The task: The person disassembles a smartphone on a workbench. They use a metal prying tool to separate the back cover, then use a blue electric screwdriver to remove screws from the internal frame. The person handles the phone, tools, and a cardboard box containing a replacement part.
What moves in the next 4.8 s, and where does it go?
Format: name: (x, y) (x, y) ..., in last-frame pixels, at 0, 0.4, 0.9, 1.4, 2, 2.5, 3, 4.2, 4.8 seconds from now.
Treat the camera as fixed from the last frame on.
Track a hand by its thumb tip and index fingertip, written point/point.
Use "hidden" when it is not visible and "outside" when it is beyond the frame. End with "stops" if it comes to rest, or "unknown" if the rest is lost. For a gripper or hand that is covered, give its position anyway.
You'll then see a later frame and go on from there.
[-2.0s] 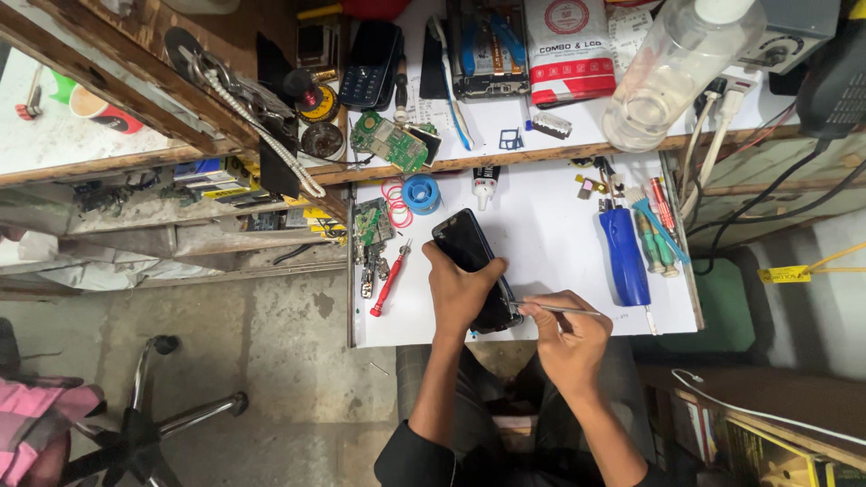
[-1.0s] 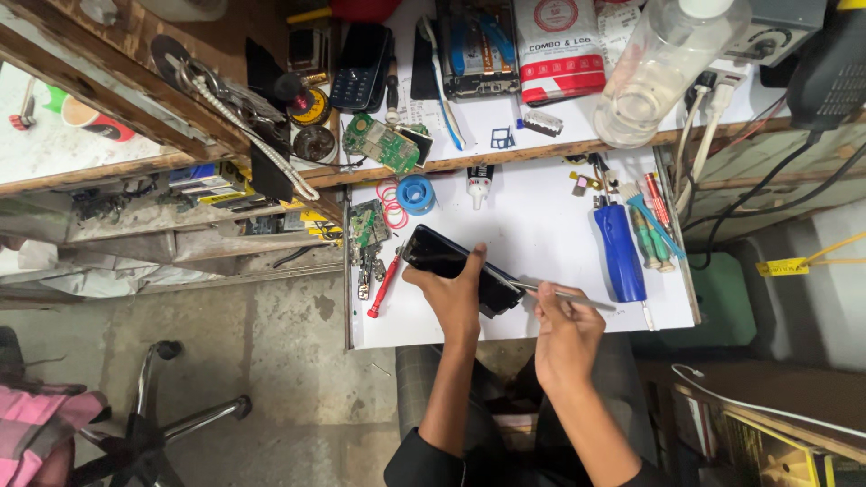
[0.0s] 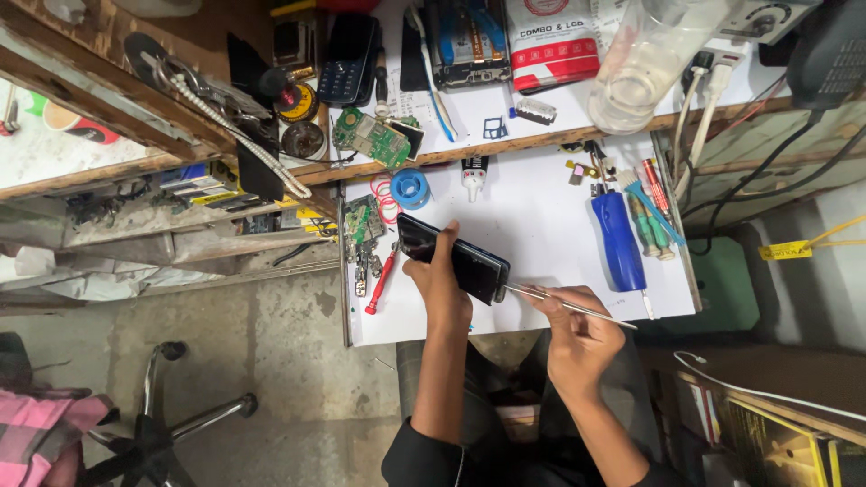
black smartphone frame: (455, 253) (456, 255) (453, 254) (468, 254) (466, 251) (464, 251) (471, 252) (476, 250) (479, 249)
phone display panel with copper-colored back: (452, 260) (453, 262) (450, 261) (465, 260) (463, 256) (462, 258) (469, 259) (472, 256) (475, 255)
metal tweezers: (570, 306) (564, 309) (569, 292) (556, 277) (586, 298) (575, 308) (574, 288) (570, 277) (587, 279)
left hand: (451, 226)/(430, 239) (450, 227)/(429, 241) (450, 228)/(427, 241) (479, 236)/(432, 235) (468, 235)/(432, 238) (466, 231)/(432, 238) (480, 238)/(437, 237) (492, 248)/(452, 229) (489, 250)/(454, 225)
right hand: (548, 301)/(551, 292) (539, 293)/(544, 285) (547, 284)/(544, 274) (540, 274)/(540, 264) (564, 290)/(566, 281) (551, 291)/(553, 280) (549, 282)/(547, 272) (550, 274)/(548, 268) (566, 271)/(563, 267)

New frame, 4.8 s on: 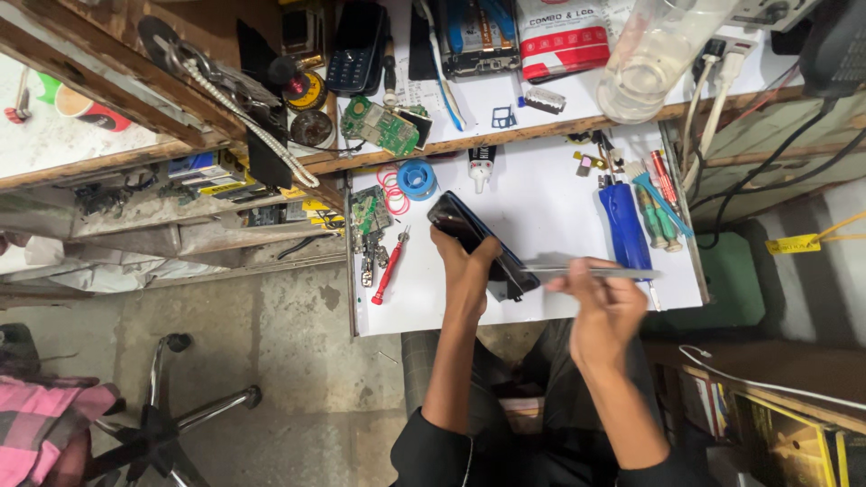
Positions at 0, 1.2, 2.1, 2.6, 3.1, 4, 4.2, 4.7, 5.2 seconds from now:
black smartphone frame: (484, 242) (498, 249) (496, 250) (497, 250) (495, 250) (497, 257) stops
phone display panel with copper-colored back: (480, 248) (495, 247) (493, 249) (494, 249) (493, 249) (493, 256) stops
metal tweezers: (593, 272) (577, 229) (577, 242) (579, 241) (580, 245) (568, 232) (565, 232) (567, 222) (571, 213)
left hand: (494, 243)/(460, 217) (530, 256)/(450, 216) (517, 262)/(456, 211) (520, 262)/(457, 213) (517, 260)/(466, 213) (527, 267)/(451, 216) (522, 271)/(451, 219) (519, 271)/(463, 217) (525, 277)/(468, 217)
right hand: (573, 264)/(569, 259) (558, 225)/(555, 224) (554, 235)/(551, 232) (556, 236)/(552, 232) (556, 238)/(551, 236) (545, 224)/(544, 228) (545, 226)/(545, 229) (543, 216)/(543, 219) (543, 208)/(543, 212)

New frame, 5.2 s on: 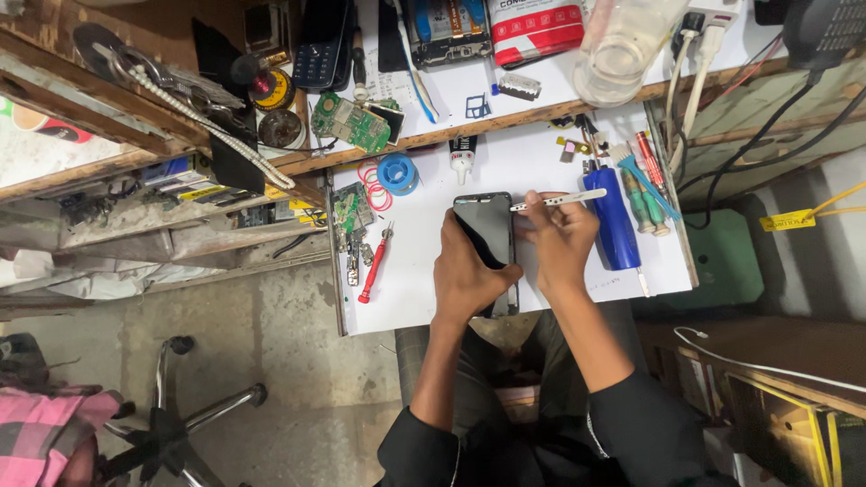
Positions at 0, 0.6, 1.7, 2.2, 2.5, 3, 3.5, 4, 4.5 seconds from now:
black smartphone frame: (489, 254) (490, 256) (475, 258) (467, 274) (464, 270) (457, 256) (462, 256) (462, 252) (471, 252)
phone display panel with copper-colored back: (486, 252) (490, 253) (490, 245) (487, 251) (485, 252) (478, 245) (485, 239) stops
metal tweezers: (559, 200) (566, 207) (522, 230) (517, 244) (515, 241) (516, 244) (523, 243) (525, 247) (557, 207)
left hand: (515, 267)/(455, 208) (512, 277)/(454, 204) (480, 278)/(492, 224) (480, 282)/(491, 236) (482, 303)/(479, 215) (446, 280)/(435, 194) (420, 246)/(410, 250) (446, 229)/(447, 238) (451, 234)/(448, 231)
right hand: (530, 196)/(531, 200) (548, 209)/(544, 205) (521, 273)/(508, 210) (520, 281)/(505, 219) (519, 282)/(503, 217) (509, 278)/(514, 217) (509, 275)/(519, 214) (507, 272)/(520, 214) (527, 260)/(560, 193)

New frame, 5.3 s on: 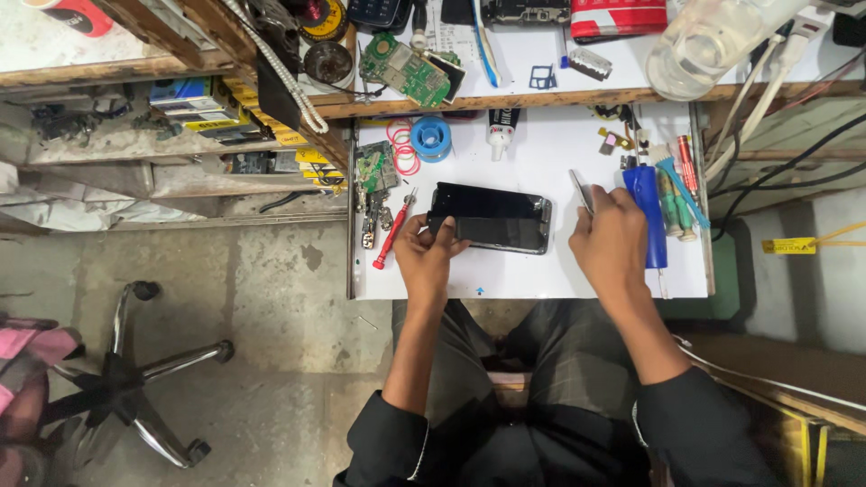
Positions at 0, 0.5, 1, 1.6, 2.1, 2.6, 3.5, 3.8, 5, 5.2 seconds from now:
phone display panel with copper-colored back: (489, 215) (489, 209) (510, 195) (540, 192) (591, 198) (615, 218) (621, 213) (622, 222) (600, 185) (600, 182)
metal tweezers: (585, 198) (580, 175) (580, 175) (580, 175) (580, 175) (580, 175) (580, 175) (580, 175) hidden hidden
left hand: (449, 219)/(444, 217) (456, 209)/(444, 205) (489, 196)/(481, 192) (543, 207)/(528, 197) (529, 211)/(511, 200) (471, 232)/(470, 215) (489, 247)/(491, 227) (512, 257)/(505, 240) (564, 198)/(575, 189) (562, 195)/(574, 184)
right hand: (583, 214)/(592, 191) (507, 255)/(515, 170) (521, 244)/(520, 172) (540, 249)/(558, 188) (561, 222)/(569, 227) (600, 223)/(598, 212) (596, 221)/(594, 213) (599, 229)/(597, 220) (594, 230)/(600, 202) (597, 238)/(608, 226)

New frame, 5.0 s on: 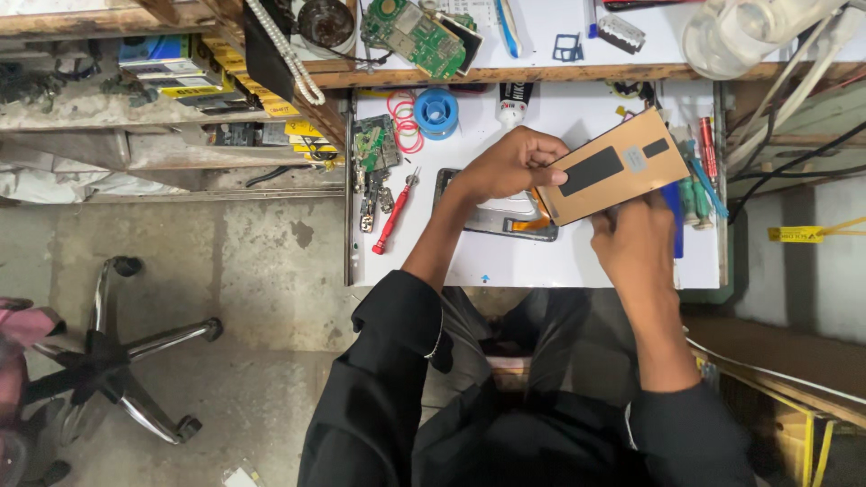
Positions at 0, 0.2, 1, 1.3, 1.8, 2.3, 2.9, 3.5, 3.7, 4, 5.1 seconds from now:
phone display panel with copper-colored back: (610, 168) (611, 165) (619, 171) (620, 173) (623, 170) (622, 172) (622, 171) (617, 164) (609, 158) (606, 153) (573, 182)
metal tweezers: hidden hidden (598, 235) (582, 220) (571, 209) (564, 198) (588, 205) (621, 257) (616, 225) stops
left hand: (572, 181)/(583, 171) (570, 178)/(582, 166) (580, 184)/(595, 170) (586, 185)/(601, 166) (589, 185)/(605, 166) (593, 185)/(609, 167) (590, 184)/(605, 164) (583, 179)/(592, 164) (572, 174)/(584, 159) (566, 169)/(576, 158) (562, 244)/(549, 203)
right hand: (601, 215)/(609, 186) (603, 223)/(614, 211) (586, 238)/(594, 224) (572, 219)/(578, 210) (563, 210)/(567, 202) (563, 203)/(560, 195) (589, 198)/(590, 194) (626, 246)/(631, 223) (593, 229)/(623, 208) (592, 203)/(603, 182) (580, 225)/(576, 213)

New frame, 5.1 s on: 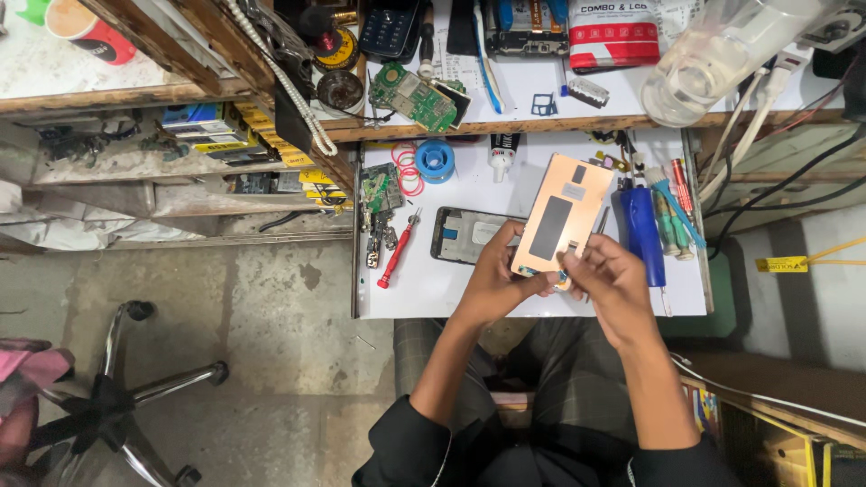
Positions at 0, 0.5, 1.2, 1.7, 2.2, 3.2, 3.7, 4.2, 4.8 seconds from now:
black smartphone frame: (487, 239) (487, 239) (487, 239) (487, 239) (487, 239) (510, 253) stops
phone display panel with copper-colored back: (562, 218) (551, 217) (595, 75) (611, 14) stops
metal tweezers: (599, 233) (599, 233) (599, 233) (599, 233) (599, 233) (612, 232) (622, 244) stops
blue electric screwdriver: (641, 235) (641, 235) (641, 235) (641, 235) (641, 235) (641, 235) (641, 235) (646, 223) (620, 324)
left hand: (556, 276)/(542, 238) (553, 273)/(536, 242) (501, 261)/(491, 267) (504, 266)/(491, 273) (492, 260)/(478, 249) (515, 292)/(469, 222) (503, 289)/(463, 224) stops
right hand: (573, 258)/(569, 247) (569, 279)/(564, 272) (628, 134)/(636, 112) (647, 104)/(652, 96) (610, 184)/(607, 164) (569, 272)/(574, 248) (619, 244)/(639, 235) (635, 212)/(657, 203) (657, 293)/(636, 283)

